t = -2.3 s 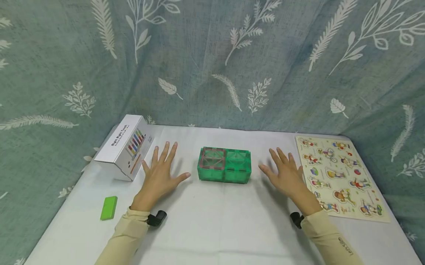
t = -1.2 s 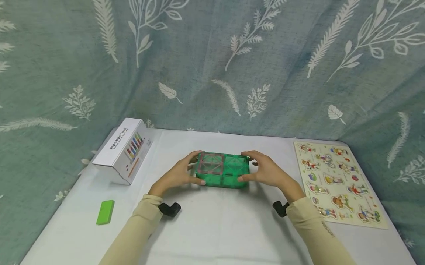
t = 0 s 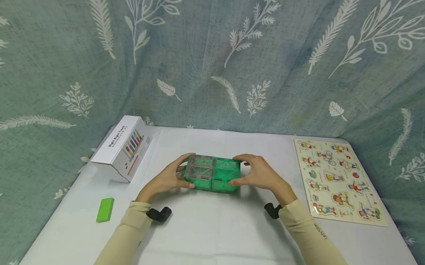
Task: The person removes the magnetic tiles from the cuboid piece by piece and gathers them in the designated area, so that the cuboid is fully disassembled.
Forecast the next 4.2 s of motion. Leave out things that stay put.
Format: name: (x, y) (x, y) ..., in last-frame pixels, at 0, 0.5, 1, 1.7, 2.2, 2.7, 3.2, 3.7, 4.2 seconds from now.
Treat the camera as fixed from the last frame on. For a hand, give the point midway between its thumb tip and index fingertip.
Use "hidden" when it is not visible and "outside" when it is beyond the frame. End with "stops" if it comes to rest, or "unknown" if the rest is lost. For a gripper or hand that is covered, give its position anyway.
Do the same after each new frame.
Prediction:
green square magnetic tile: (226, 169) (226, 170) (226, 168) (227, 162) (228, 155) (228, 153) (229, 150) (228, 149) (240, 145)
right hand: (223, 170) (223, 170) (223, 169) (223, 163) (226, 162) (225, 161) (224, 157) (225, 151) (236, 146)

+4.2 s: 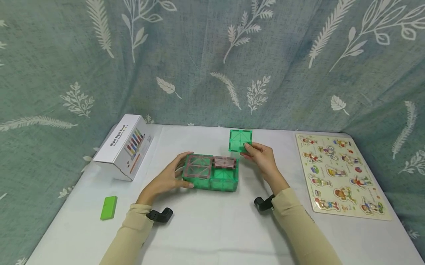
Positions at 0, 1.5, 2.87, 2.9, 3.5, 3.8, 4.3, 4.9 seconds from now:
right hand: (237, 143) (244, 143) (233, 150) (232, 150) (220, 162) (220, 163) (224, 162) (229, 167)

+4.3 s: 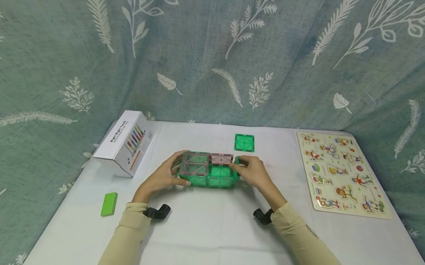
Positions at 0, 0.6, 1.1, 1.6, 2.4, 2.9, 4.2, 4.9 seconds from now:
green square magnetic tile: (237, 171) (240, 174) (242, 174) (242, 174) (243, 174) (243, 176) (254, 168) (271, 148)
right hand: (225, 160) (230, 165) (232, 169) (233, 170) (233, 170) (234, 170) (248, 159) (270, 143)

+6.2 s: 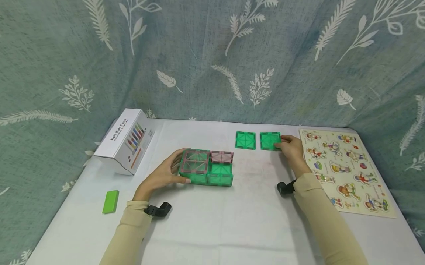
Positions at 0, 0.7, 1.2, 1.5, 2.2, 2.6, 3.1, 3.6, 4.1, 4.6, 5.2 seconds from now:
green and pink magnetic tile cuboid: (205, 167) hidden hidden hidden (205, 167) (204, 170) (204, 175) stops
pink square magnetic tile: (222, 157) hidden hidden hidden (222, 157) (223, 161) (225, 165) stops
green square magnetic tile: (220, 180) hidden hidden hidden (220, 180) (219, 185) (218, 192) stops
right hand: (270, 140) (271, 138) (272, 138) (272, 136) (245, 133) (224, 147) (215, 164) (214, 165) (214, 163) stops

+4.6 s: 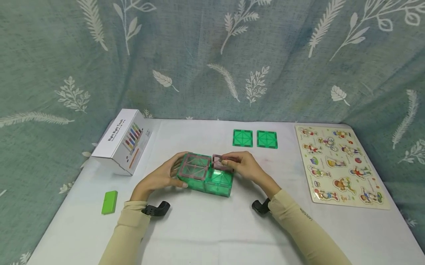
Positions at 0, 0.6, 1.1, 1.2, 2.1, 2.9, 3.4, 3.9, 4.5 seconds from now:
pink square magnetic tile: (223, 163) (223, 162) (224, 162) (224, 161) (225, 161) (229, 153) (245, 150) (279, 139) (296, 142)
right hand: (213, 160) (214, 159) (216, 160) (217, 160) (222, 162) (226, 151) (244, 144) (277, 136) (296, 136)

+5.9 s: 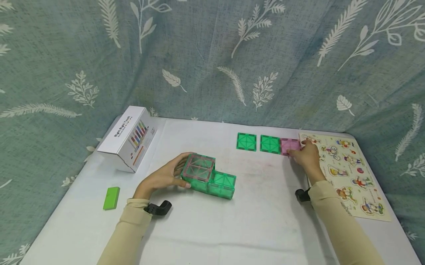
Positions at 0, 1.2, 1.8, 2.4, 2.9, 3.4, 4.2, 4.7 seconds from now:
green and pink magnetic tile cuboid: (205, 174) (205, 174) (205, 173) (205, 173) (205, 174) (204, 174) (193, 175) (191, 175)
green square magnetic tile: (221, 191) (221, 191) (223, 188) (223, 188) (224, 189) (222, 199) (231, 199) (243, 168)
left hand: (185, 169) (185, 170) (185, 169) (186, 169) (186, 169) (185, 168) (175, 171) (172, 172)
right hand: (288, 146) (247, 161) (215, 183) (212, 187) (212, 189) (211, 198) (221, 199) (233, 168)

